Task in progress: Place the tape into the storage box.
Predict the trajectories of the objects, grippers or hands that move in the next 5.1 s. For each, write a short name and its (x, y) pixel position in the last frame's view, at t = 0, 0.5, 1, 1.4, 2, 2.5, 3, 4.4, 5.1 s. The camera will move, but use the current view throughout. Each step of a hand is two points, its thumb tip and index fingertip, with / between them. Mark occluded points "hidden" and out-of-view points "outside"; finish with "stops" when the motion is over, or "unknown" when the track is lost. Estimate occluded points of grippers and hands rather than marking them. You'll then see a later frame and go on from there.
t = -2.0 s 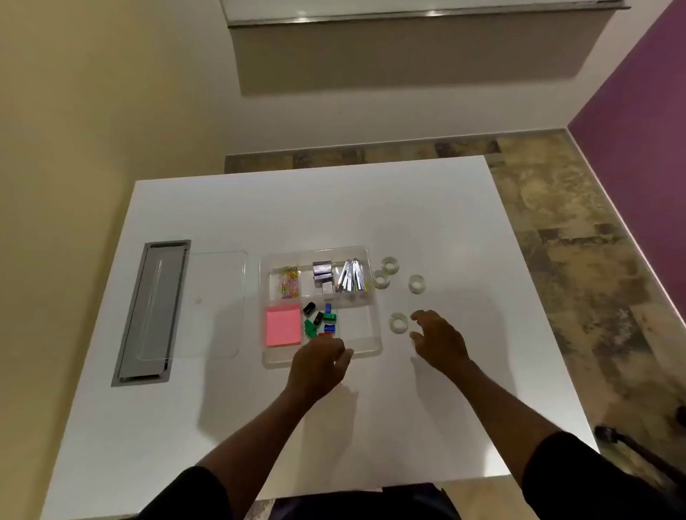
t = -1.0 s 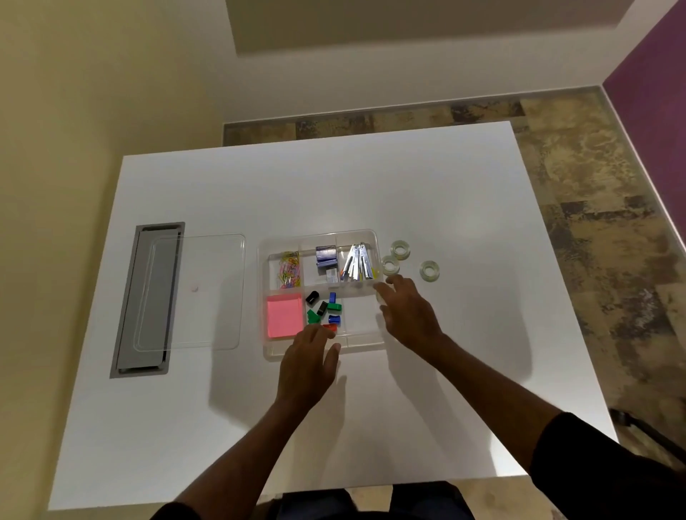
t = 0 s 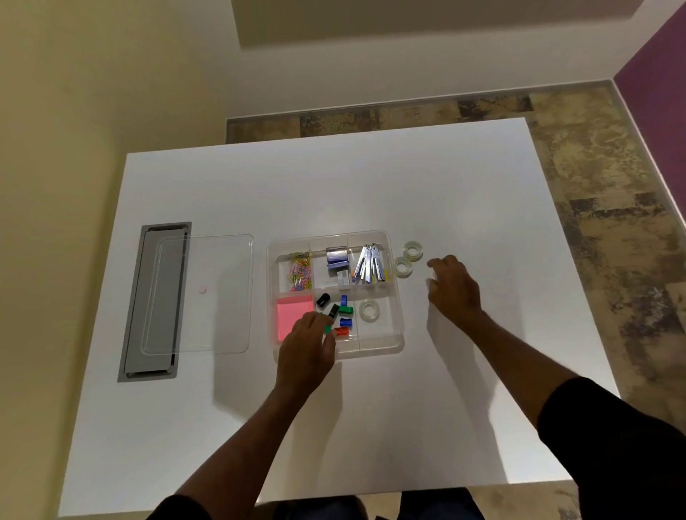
clear tape roll: hidden hidden (391, 297) (387, 302) (381, 310) stops
clear tape roll: (402, 267) (402, 267) (402, 267) (402, 267) (402, 267) (406, 276) (410, 286) (410, 278) (381, 302)
right hand: (435, 284)/(433, 268) (448, 290)/(442, 282) (389, 311)/(386, 286) (383, 318)/(377, 305) (412, 285)/(412, 270) (414, 292)/(400, 271) (408, 299)/(416, 283) (407, 291)/(413, 269) (388, 314)/(383, 295)

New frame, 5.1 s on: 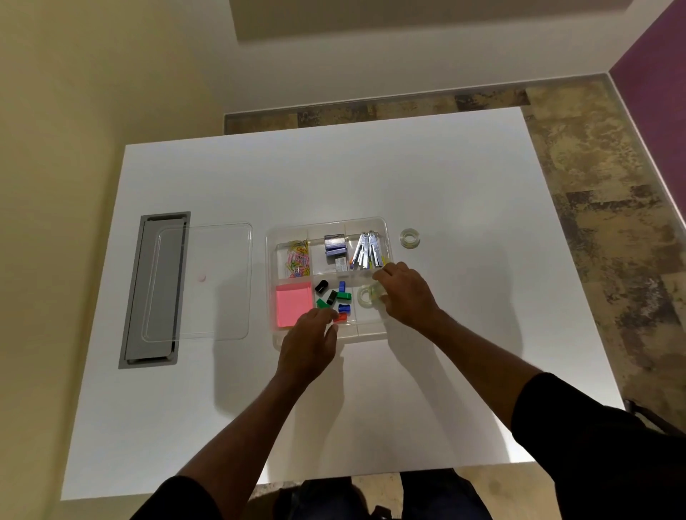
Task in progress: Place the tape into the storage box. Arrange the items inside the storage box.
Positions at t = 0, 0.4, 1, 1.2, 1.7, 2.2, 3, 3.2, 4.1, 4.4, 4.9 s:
clear tape roll: (409, 238) (409, 238) (410, 263) (411, 271) (380, 287) (379, 291) hidden hidden hidden hidden hidden
left hand: (335, 327)/(336, 315) (333, 321)/(336, 310) (332, 314)/(335, 303) (332, 315)/(334, 303) (332, 321)/(334, 309) (331, 325)/(333, 315) (339, 335)/(340, 319) (337, 337)/(339, 319) stops
right hand: (385, 298)/(381, 280) (415, 273)/(418, 242) (421, 270)/(413, 263) (414, 280)/(409, 263) (385, 302)/(380, 278) (390, 306)/(384, 284) (362, 312)/(364, 314) (357, 331)/(361, 325) (354, 338)/(355, 302) (355, 332)/(359, 303) (352, 333)/(354, 290)

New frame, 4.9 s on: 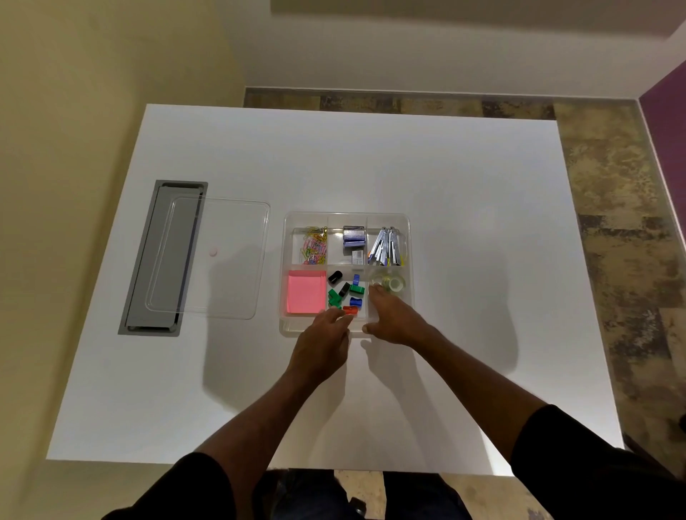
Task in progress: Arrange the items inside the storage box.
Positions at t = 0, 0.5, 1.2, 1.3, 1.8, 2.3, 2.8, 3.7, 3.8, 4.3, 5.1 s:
right hand: (363, 328)/(369, 285) (394, 300)/(396, 279) (381, 306)/(388, 280) (375, 308)/(388, 288) (371, 309)/(392, 296) (399, 307)/(397, 306) (386, 315)/(378, 307) (397, 295)/(401, 277) (396, 295)/(400, 278) (393, 293)/(396, 280) (376, 293)/(388, 277)

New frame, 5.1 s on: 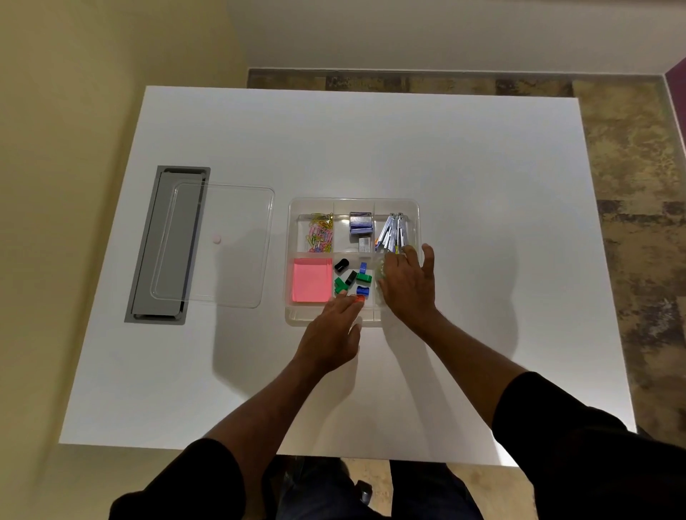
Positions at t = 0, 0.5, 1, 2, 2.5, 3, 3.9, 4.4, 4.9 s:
left hand: (358, 327)/(360, 300) (358, 327)/(360, 300) (358, 328)/(360, 300) (390, 327)/(386, 294) (380, 306)/(379, 301) (379, 308)/(384, 296) (392, 319)/(392, 286) (372, 317)/(381, 285) (365, 315)/(368, 283)
right hand: (383, 282)/(396, 266) (391, 296)/(404, 274) (409, 292)/(410, 284) (410, 293)/(411, 280) (403, 292)/(408, 279) (403, 289)/(409, 278) (407, 292)/(411, 279) (410, 297)/(408, 282) (402, 297)/(391, 285)

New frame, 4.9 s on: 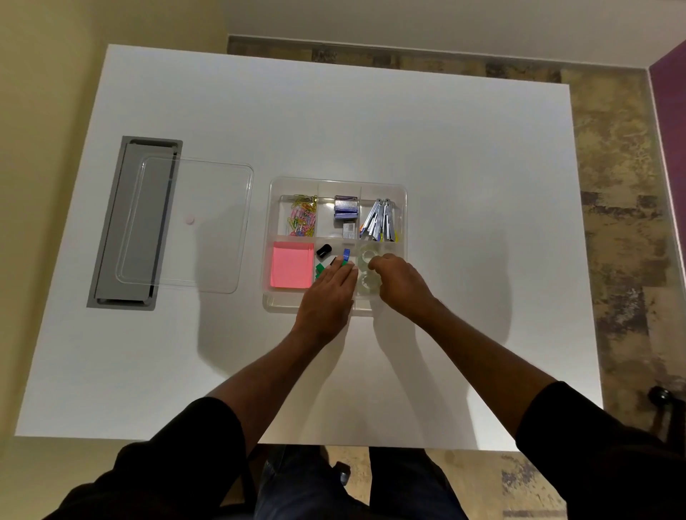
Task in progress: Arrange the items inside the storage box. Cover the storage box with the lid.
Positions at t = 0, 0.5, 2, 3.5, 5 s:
clear plastic lid with red dot: (190, 222) (190, 222) (190, 222) (113, 239) (339, 238)
left hand: (347, 302)/(351, 269) (345, 304)/(349, 273) (156, 296)/(153, 291) (139, 248)/(149, 239) (270, 238)/(264, 228)
right hand: (385, 285)/(374, 271) (384, 281)/(378, 265) (232, 284)/(225, 267) (150, 257)/(147, 256) (414, 267)/(417, 255)

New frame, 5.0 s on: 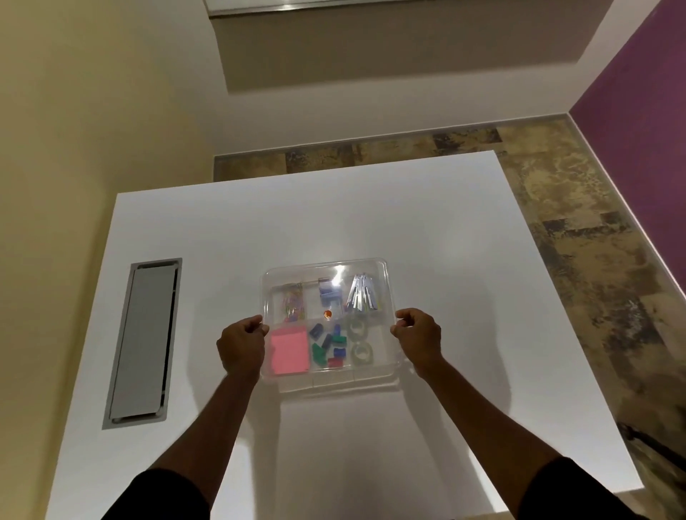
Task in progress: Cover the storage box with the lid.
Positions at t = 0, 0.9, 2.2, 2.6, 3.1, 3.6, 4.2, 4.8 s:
left hand: (264, 330)/(258, 321) (263, 337)/(257, 330) (311, 321)/(278, 291) (304, 300)/(275, 271) (303, 304)/(272, 271) (297, 301)/(264, 272) (313, 357)/(274, 329) (318, 353)/(280, 313)
right hand: (396, 331)/(397, 319) (398, 322)/(394, 314) (344, 326)/(362, 285) (335, 299)/(350, 260) (337, 299)/(354, 258) (339, 299)/(362, 257) (339, 354)/(371, 309) (339, 345)/(368, 297)

